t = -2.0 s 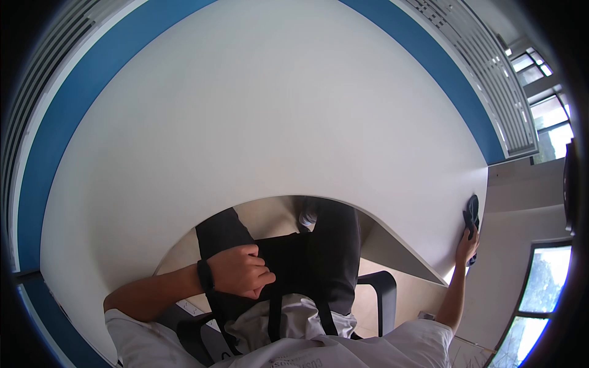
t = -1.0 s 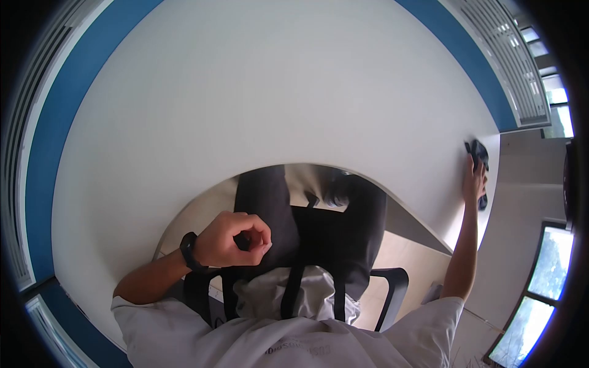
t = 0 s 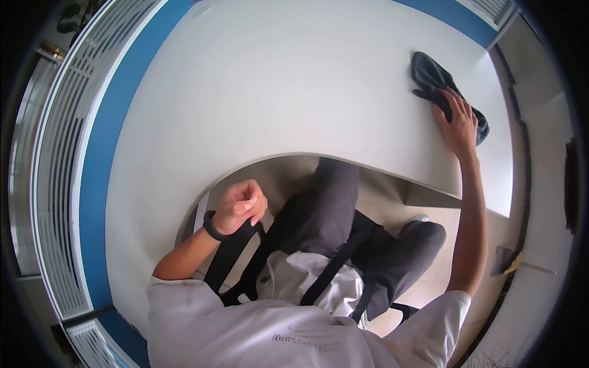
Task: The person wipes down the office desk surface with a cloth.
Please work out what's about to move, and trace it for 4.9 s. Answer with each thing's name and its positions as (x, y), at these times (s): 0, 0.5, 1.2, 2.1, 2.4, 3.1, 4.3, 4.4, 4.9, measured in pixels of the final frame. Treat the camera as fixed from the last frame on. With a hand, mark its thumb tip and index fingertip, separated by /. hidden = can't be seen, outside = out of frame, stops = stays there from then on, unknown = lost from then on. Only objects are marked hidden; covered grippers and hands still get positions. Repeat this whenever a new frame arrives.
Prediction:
dark gray cloth: (445, 94) (448, 107) (455, 103) (463, 119) (464, 117) (464, 112) (464, 106) stops
left hand: (254, 203)/(251, 203) (360, 213)/(360, 207) (352, 234)/(361, 228) (408, 215)/(405, 214) (408, 216)/(405, 219) (408, 216)/(403, 218) (388, 231)/(393, 230) (387, 231)/(393, 230) (383, 227)/(394, 229)
right hand: (436, 109)/(443, 91) (449, 125)/(452, 111) (448, 116)/(454, 104) (455, 120)/(465, 111) unknown

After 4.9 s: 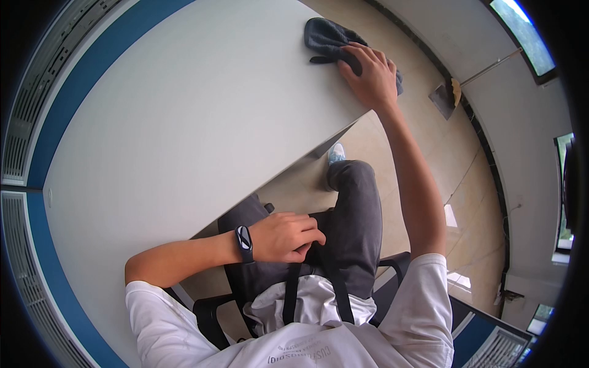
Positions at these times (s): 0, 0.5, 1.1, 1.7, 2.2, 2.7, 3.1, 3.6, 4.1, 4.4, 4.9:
left hand: (304, 244)/(318, 241) (312, 239)/(325, 234) (310, 240)/(325, 230) (312, 239)/(329, 229) (314, 240)/(328, 228) (319, 241)/(327, 223) (316, 238)/(331, 221) (301, 254)/(318, 247) (293, 254)/(304, 250) stops

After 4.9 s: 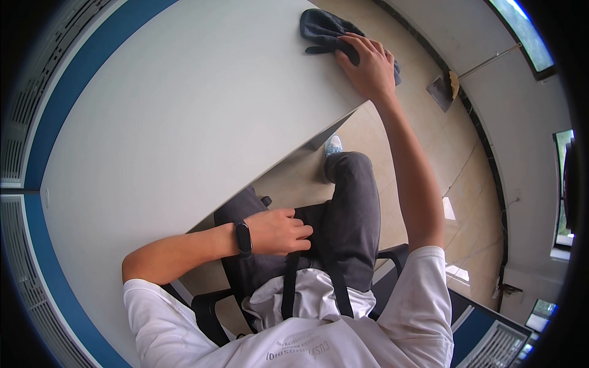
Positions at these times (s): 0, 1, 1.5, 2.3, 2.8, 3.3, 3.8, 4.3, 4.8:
dark gray cloth: hidden (254, 85) (263, 72) (337, 50) (327, 61) (304, 80) (297, 73) (280, 42) (276, 32)

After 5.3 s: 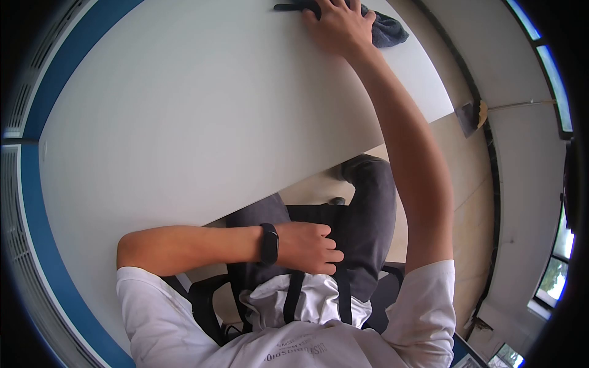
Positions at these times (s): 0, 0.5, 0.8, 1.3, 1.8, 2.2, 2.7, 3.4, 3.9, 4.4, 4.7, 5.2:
dark gray cloth: (348, 13) (374, 13) (370, 10) (384, 12) (373, 11) (273, 82) (270, 94) (254, 29) (264, 20) (236, 75) (262, 78) (254, 21)
left hand: (317, 259)/(315, 260) (317, 262)/(311, 262) (318, 264)/(310, 265) (323, 272)/(316, 271) (314, 278)/(313, 276) (282, 260)/(299, 256) (279, 254)/(295, 246) (306, 240)/(304, 241) (292, 255)/(301, 247) (276, 262)/(290, 251) (285, 249)/(295, 246) (300, 238)/(303, 236)
right hand: (304, 15)/outside outside outside outside (307, 0)/outside (254, 116)/(252, 79) (252, 129)/(249, 95) (198, 57)/(207, 28) (197, 40)/(208, 15) (219, 110)/(211, 72) (251, 111)/(244, 75) (219, 53)/(225, 26)

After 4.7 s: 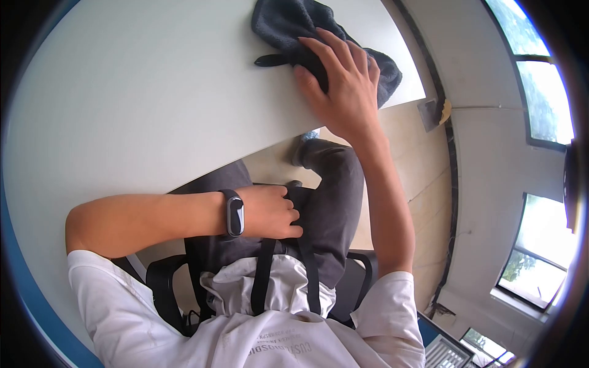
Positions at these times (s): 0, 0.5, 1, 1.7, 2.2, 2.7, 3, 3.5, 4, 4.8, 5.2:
dark gray cloth: (322, 50) (321, 4) outside outside (288, 62) (293, 28) outside outside (307, 26) outside outside
left hand: (275, 226)/(285, 225) (290, 218)/(295, 216) (306, 227)/(316, 229) (274, 236)/(275, 236) (258, 230)/(262, 226) (268, 221)/(272, 218) (275, 224)/(276, 224) (276, 228)/(277, 227) (281, 228)/(281, 227) (298, 241)/(299, 237) (294, 248)/(312, 242)
right hand: (299, 74)/(306, 41) (274, 16)/outside outside (239, 6)/outside (275, 107)/(275, 68) (267, 49)/(267, 16) outside (254, 6)/outside (283, 45)/(284, 15) outside outside

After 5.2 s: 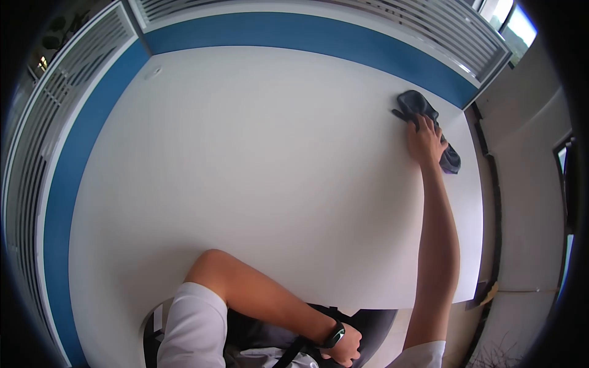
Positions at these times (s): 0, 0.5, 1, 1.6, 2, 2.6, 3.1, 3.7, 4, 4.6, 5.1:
dark gray cloth: (427, 129) (429, 183) (420, 253) (403, 216) (392, 196) stops
left hand: (326, 357)/(339, 358) (331, 345)/(342, 348) (324, 342)/(340, 346) (317, 341)/(326, 342) (314, 341)/(323, 341) (308, 354)/(321, 352) (324, 354)/(335, 349) (318, 346)/(324, 347) (319, 345)/(326, 347) (313, 346)/(323, 341) (315, 342)/(325, 339)
right hand: (412, 124)/(419, 114) (413, 203)/(420, 179) (395, 278)/(408, 255) (375, 216)/(384, 197) (370, 197)/(378, 184) (373, 198)/(383, 188) stops

